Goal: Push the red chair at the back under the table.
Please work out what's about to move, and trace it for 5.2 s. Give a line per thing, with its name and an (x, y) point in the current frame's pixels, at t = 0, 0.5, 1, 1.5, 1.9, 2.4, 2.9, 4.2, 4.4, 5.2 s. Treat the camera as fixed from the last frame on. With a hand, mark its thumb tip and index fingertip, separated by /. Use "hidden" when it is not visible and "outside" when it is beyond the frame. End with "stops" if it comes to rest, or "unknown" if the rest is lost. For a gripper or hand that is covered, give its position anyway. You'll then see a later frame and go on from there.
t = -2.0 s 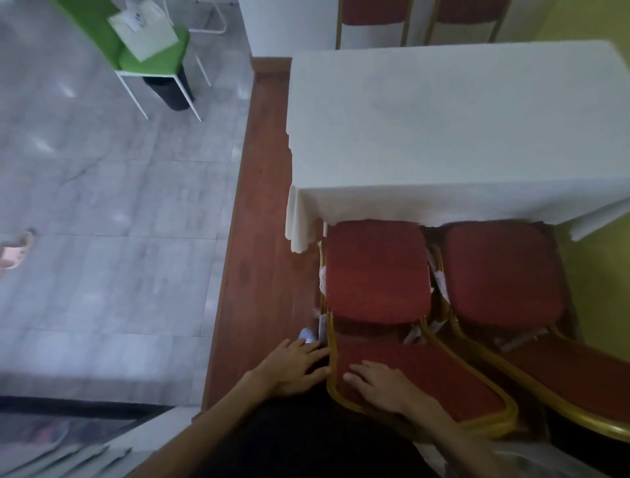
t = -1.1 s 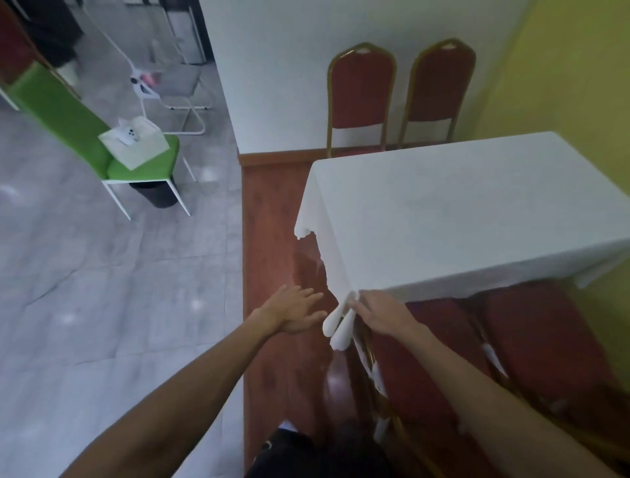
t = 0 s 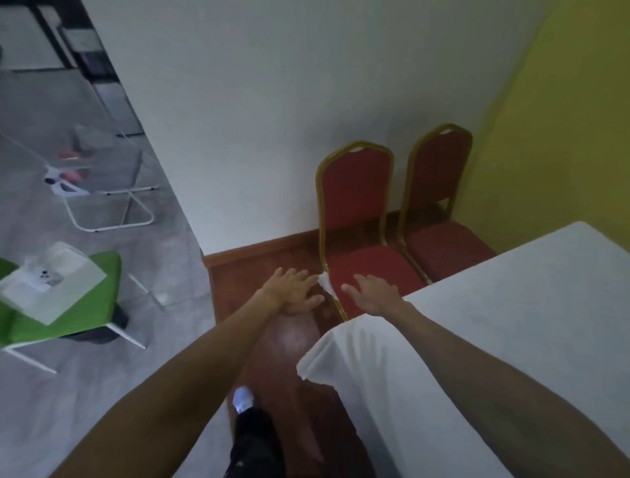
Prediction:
red chair with gold frame: (438, 212) (438, 212) (438, 212) (438, 212) (438, 212) (438, 212) (438, 212) (449, 200) (448, 201) (448, 209)
left hand: (323, 295)/(317, 272) (299, 197)/(305, 187) (334, 158)/(343, 151) (357, 144)/(370, 145) (366, 142)/(381, 154) (384, 152)/(399, 163) (402, 145)/(411, 172) (460, 123)/(464, 144) (462, 122)/(462, 147) (461, 129)/(464, 149)
right hand: (345, 283)/(358, 280) (323, 204)/(337, 208) (354, 164)/(369, 174) (373, 151)/(385, 165) (376, 158)/(381, 175) (385, 173)/(390, 194) (399, 174)/(399, 193) (441, 124)/(441, 147) (439, 127)/(440, 147) (442, 130)/(441, 150)

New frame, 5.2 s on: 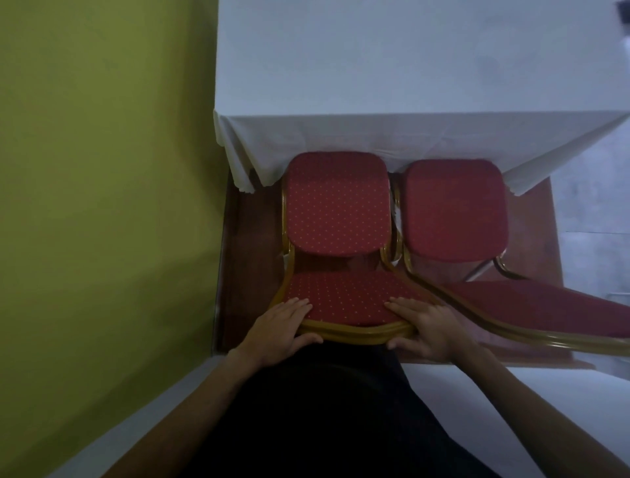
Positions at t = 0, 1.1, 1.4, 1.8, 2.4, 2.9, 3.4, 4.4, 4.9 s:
red chair with gold frame: (340, 248) (336, 208) (336, 205) stops
red chair with gold frame: (471, 256) (471, 256) (471, 256) (471, 256) (471, 256) (471, 256) (464, 256) (463, 248) (454, 223)
left hand: (321, 337)/(309, 302) (314, 251)/(303, 229) (313, 247)/(303, 225) (319, 247)/(307, 224) (396, 252)/(373, 215) (528, 285)/(487, 241) (580, 350)/(538, 302) (607, 330)/(547, 293) (568, 276)/(523, 247)
right hand: (388, 342)/(388, 302) (377, 254)/(380, 230) (377, 248)/(378, 225) (380, 250)/(382, 224) (438, 252)/(435, 214) (572, 286)/(552, 245) (629, 328)/(608, 296) outside/(626, 307) (624, 278)/(605, 259)

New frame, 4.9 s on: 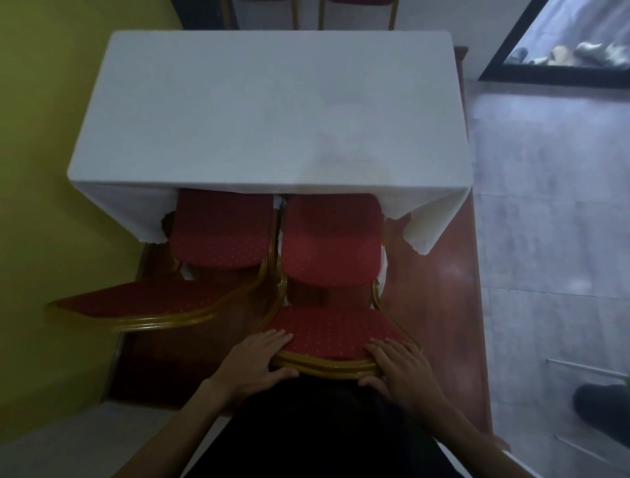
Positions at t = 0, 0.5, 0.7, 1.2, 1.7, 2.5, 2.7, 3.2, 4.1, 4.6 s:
red chair with gold frame: (331, 283) (331, 274) (331, 273) (331, 259) stops
left hand: (297, 370)/(291, 331) (300, 350)/(297, 314) (301, 345)/(299, 310) (298, 316)/(295, 289) (264, 318)/(257, 277) (171, 327)/(175, 292) (168, 328)/(160, 310) (163, 327)/(148, 316) (162, 314)/(142, 307) (162, 312)/(144, 305)
right hand: (359, 377)/(370, 350) (363, 356)/(377, 332) (364, 347)/(378, 328) (359, 323)/(373, 307) (315, 336)/(329, 299) (248, 307)/(276, 305) (249, 307)/(278, 305) (259, 321)/(284, 319) (255, 314)/(285, 315) (261, 307)/(290, 308)

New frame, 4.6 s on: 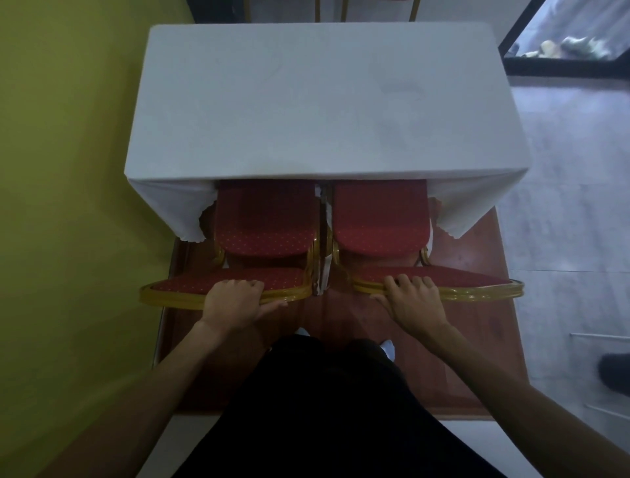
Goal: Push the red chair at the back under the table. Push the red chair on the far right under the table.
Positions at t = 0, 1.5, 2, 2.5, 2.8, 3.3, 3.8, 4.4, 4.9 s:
red chair with gold frame: (386, 246) (386, 246) (411, 244) stops
left hand: (285, 300)/(254, 296) (287, 299)/(262, 286) (293, 297)/(275, 262) (389, 278)/(361, 246) (487, 269)/(446, 245) (597, 223)/(540, 204) (610, 103)/(549, 109) (586, 14)/(539, 19) outside
right hand: (376, 289)/(400, 289) (378, 294)/(402, 294) (378, 296)/(389, 273) (465, 292)/(459, 276) (589, 288)/(570, 274) outside outside outside outside

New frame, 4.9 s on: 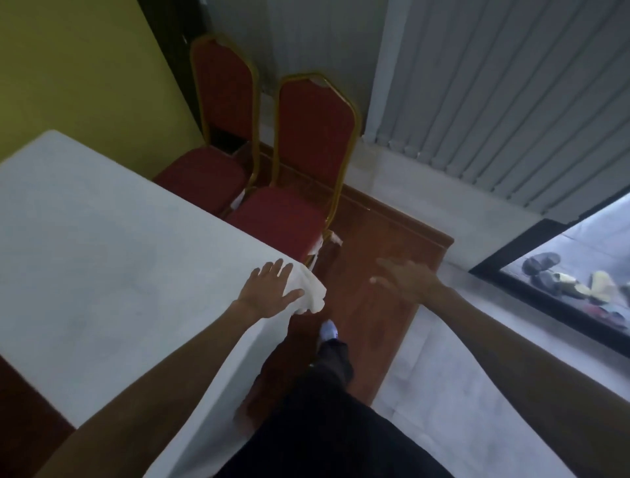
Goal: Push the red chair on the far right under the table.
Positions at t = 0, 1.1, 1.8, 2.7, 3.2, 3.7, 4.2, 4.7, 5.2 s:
red chair with gold frame: (298, 182) (298, 182) (298, 182) (298, 172) (292, 177) (279, 180) (269, 190) (263, 193) (260, 189)
left hand: (302, 289)/(287, 265) (357, 137)/(329, 142) (356, 84)/(330, 97) (345, 89)/(328, 113) (334, 87)/(318, 116) (314, 91)/(299, 118) (297, 102)/(284, 129) (291, 107)/(279, 133) (277, 94)/(270, 125)
right hand: (371, 277)/(378, 258) (383, 106)/(377, 103) (336, 73)/(307, 63) (316, 75)/(298, 92) (309, 82)/(290, 93) (284, 80)/(271, 94) (267, 90)/(251, 103) (263, 95)/(246, 110) (258, 94)/(241, 115)

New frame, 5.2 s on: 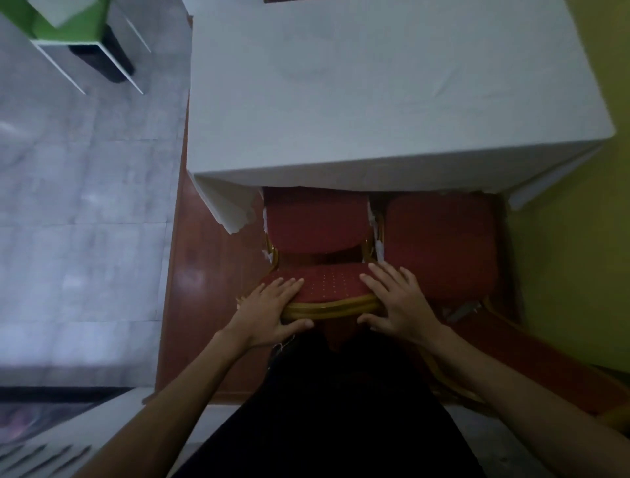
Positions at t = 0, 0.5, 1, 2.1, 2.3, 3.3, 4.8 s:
red chair with gold frame: (463, 301) (463, 301) (444, 299) (441, 281) (441, 266) (447, 230) (450, 221)
left hand: (311, 319)/(301, 276) (452, 336)/(438, 284) (504, 393)/(494, 335) (504, 381)/(491, 342) (508, 358)/(494, 322) (502, 266)/(484, 245) (396, 318)/(372, 286)
right hand: (357, 316)/(365, 277) (485, 348)/(487, 304) (576, 409)/(567, 354) (583, 394)/(579, 355) (584, 368)/(582, 331) (577, 267)/(572, 248) (481, 270)/(494, 251)

